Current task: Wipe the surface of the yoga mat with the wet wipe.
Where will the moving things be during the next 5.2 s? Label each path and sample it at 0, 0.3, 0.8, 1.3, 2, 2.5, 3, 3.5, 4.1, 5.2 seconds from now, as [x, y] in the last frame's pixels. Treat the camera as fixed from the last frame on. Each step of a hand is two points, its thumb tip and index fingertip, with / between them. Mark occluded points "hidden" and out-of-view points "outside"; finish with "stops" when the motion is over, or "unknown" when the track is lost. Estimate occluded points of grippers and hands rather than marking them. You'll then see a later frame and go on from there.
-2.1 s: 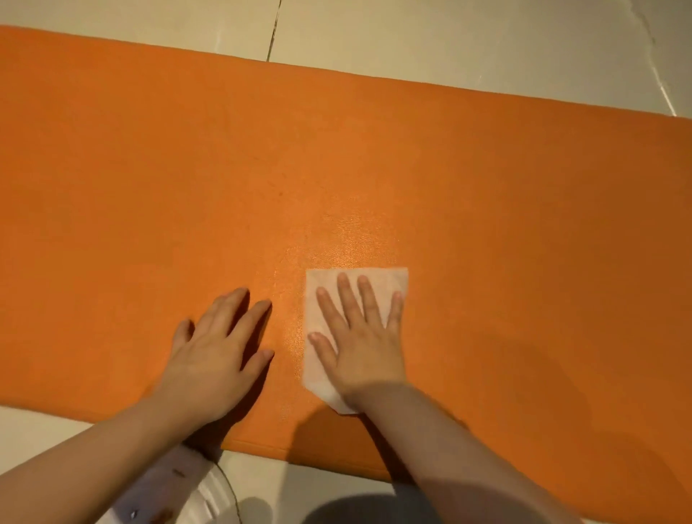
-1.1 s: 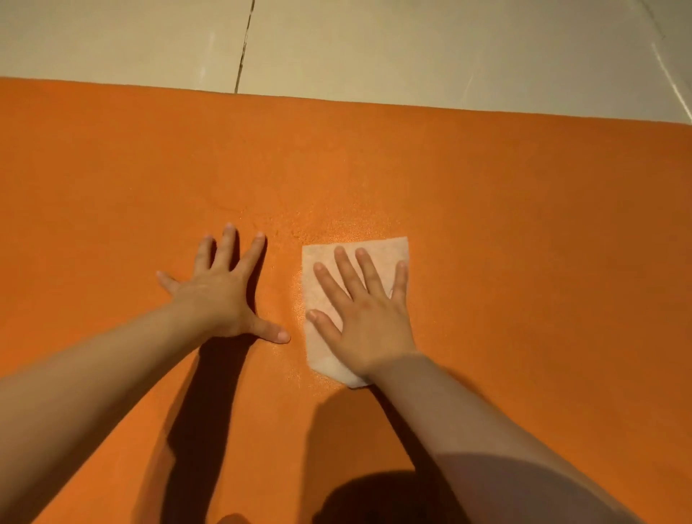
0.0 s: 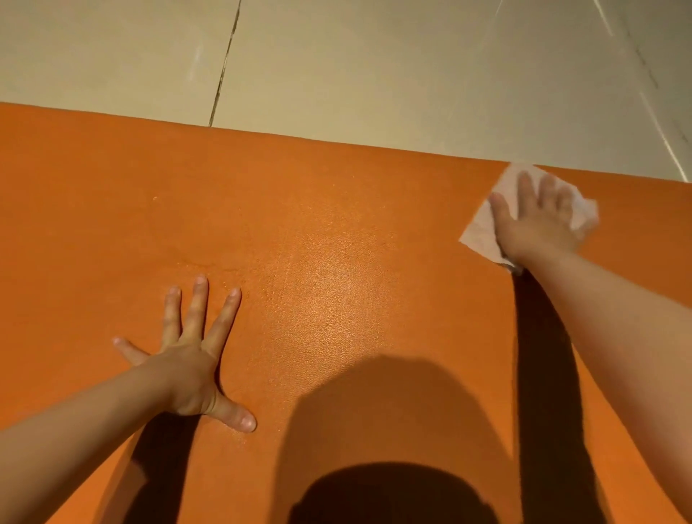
white wet wipe: [528, 216] [434, 240] [523, 334] [364, 436] outside outside outside outside outside outside
left hand: [264, 446]/[238, 290] [259, 443]/[236, 289] [266, 447]/[237, 304] outside/[218, 454] outside/[226, 516] outside outside outside outside outside
right hand: [495, 197]/[522, 177] [398, 224]/[428, 197] [486, 315]/[512, 279] [314, 428]/[347, 363] outside/[509, 521] outside outside outside outside outside

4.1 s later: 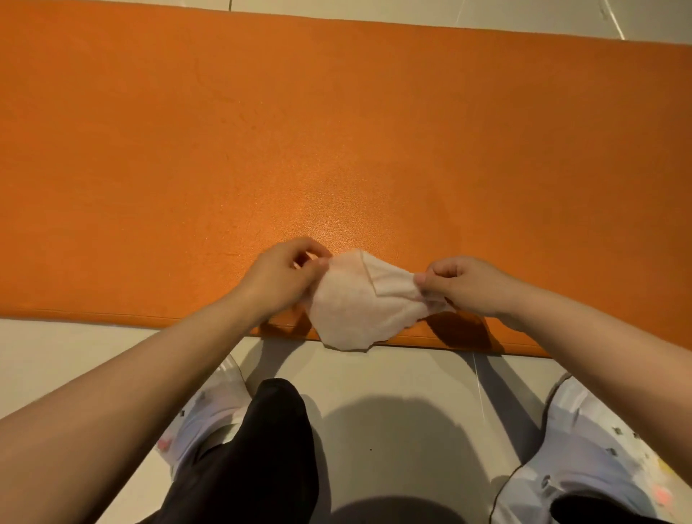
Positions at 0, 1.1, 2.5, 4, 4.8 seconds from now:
white wet wipe: [368, 299] [373, 276] [300, 300] [343, 200] [351, 163]
left hand: [327, 254]/[333, 257] [284, 295]/[279, 260] [223, 279]/[219, 254] [258, 231]/[236, 197] [274, 221]/[236, 194]
right hand: [413, 275]/[433, 297] [319, 271]/[339, 236] [270, 324]/[274, 291] [307, 197]/[321, 172] [313, 162]/[324, 132]

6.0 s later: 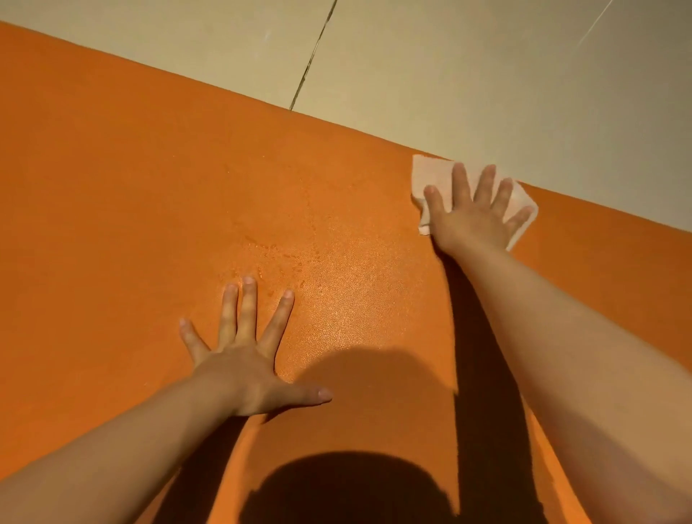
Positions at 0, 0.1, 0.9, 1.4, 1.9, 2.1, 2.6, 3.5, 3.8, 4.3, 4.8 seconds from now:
white wet wipe: [471, 204] [487, 206] [555, 251] [509, 284] [373, 354] [360, 379] [478, 511] outside outside outside outside
left hand: [338, 400]/[288, 290] [340, 398]/[288, 290] [339, 400]/[285, 290] [333, 402]/[282, 289] [249, 377]/[243, 310] [223, 411]/[222, 353] [170, 521]/[192, 425] outside/[168, 508] outside/[160, 518] outside/[157, 517] outside
right hand: [431, 190]/[460, 167] [452, 186]/[485, 169] [512, 223]/[548, 209] [470, 269]/[502, 241] [318, 347]/[346, 296] [319, 379]/[348, 322] [425, 465]/[474, 430] outside outside outside outside

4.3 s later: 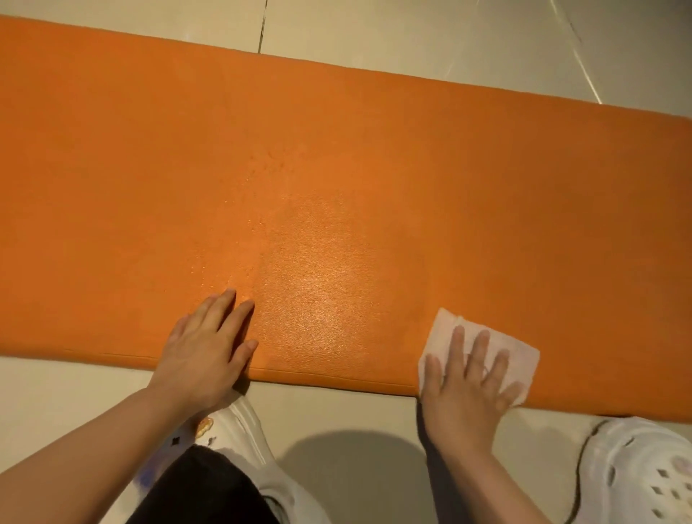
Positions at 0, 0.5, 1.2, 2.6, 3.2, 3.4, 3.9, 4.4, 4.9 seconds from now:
white wet wipe: [478, 364] [353, 331] [510, 192] [461, 349] [460, 353] [475, 351] [392, 338] [426, 347] [396, 365]
orange yoga mat: [335, 225] [335, 225] [327, 144] [359, 220] stops
left hand: [256, 334]/[248, 295] [227, 333]/[236, 310] [172, 200]/[191, 150] [335, 376]/[314, 350] [336, 377]/[318, 344] [330, 383]/[318, 343] [317, 391]/[315, 344] stops
right hand: [438, 351]/[461, 325] [326, 369]/[308, 317] [536, 243]/[540, 225] [495, 361]/[493, 330] [482, 347]/[477, 321] [449, 335]/[484, 315] [363, 350]/[353, 309] [416, 335]/[405, 311] [360, 383]/[357, 350]

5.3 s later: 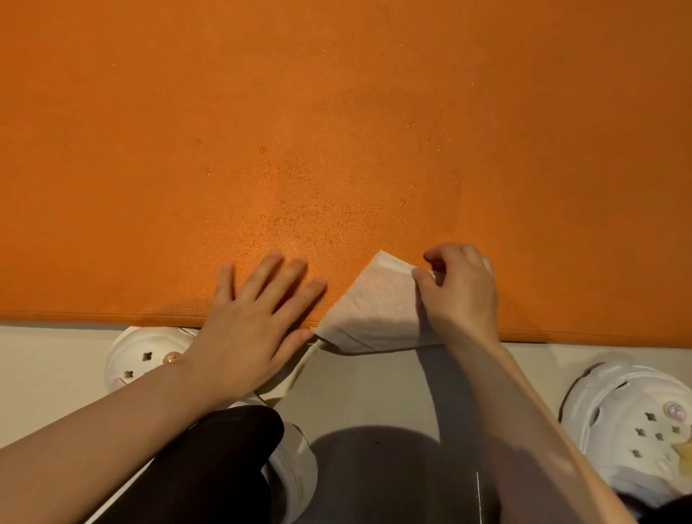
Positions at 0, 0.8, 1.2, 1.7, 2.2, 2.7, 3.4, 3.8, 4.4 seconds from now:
white wet wipe: [384, 308] [392, 297] [380, 277] [518, 248] [401, 241] [442, 176] [503, 137] [452, 82] [376, 22]
left hand: [310, 328]/[314, 283] [332, 347]/[350, 303] [332, 342]/[346, 294] [304, 315]/[299, 268] [299, 313]/[293, 268] [307, 312]/[300, 269] [317, 294]/[303, 206] [332, 176]/[327, 57] [323, 177]/[328, 70]
right hand: [419, 269]/[427, 257] [424, 265]/[427, 262] [431, 229]/[420, 220] [495, 232]/[522, 205] [370, 241]/[378, 198] [403, 178]/[426, 145] [467, 126]/[502, 108] [418, 84]/[434, 53] [337, 19]/outside

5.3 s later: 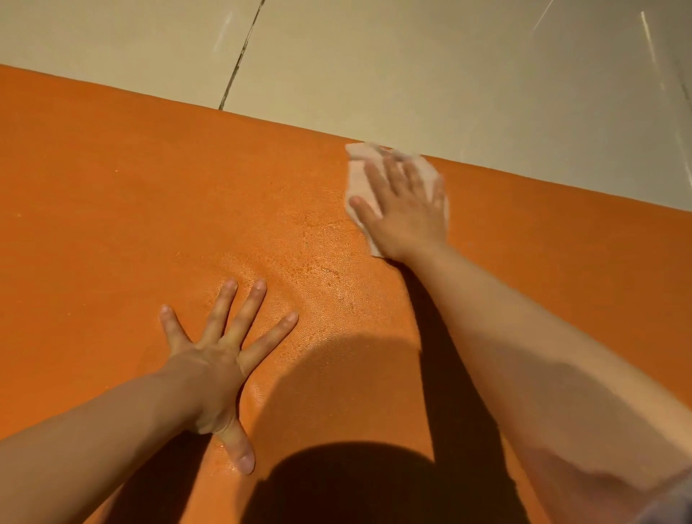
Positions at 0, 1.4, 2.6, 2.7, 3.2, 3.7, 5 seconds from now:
white wet wipe: [396, 201] [317, 429] outside outside outside outside [334, 368]
left hand: [250, 485]/[292, 312] outside/[221, 437] outside outside outside outside/[70, 464] [129, 482]/[117, 410]
right hand: [355, 197]/[369, 160] [260, 438]/[283, 369] outside outside outside/[182, 457] outside [282, 372]/[312, 312]

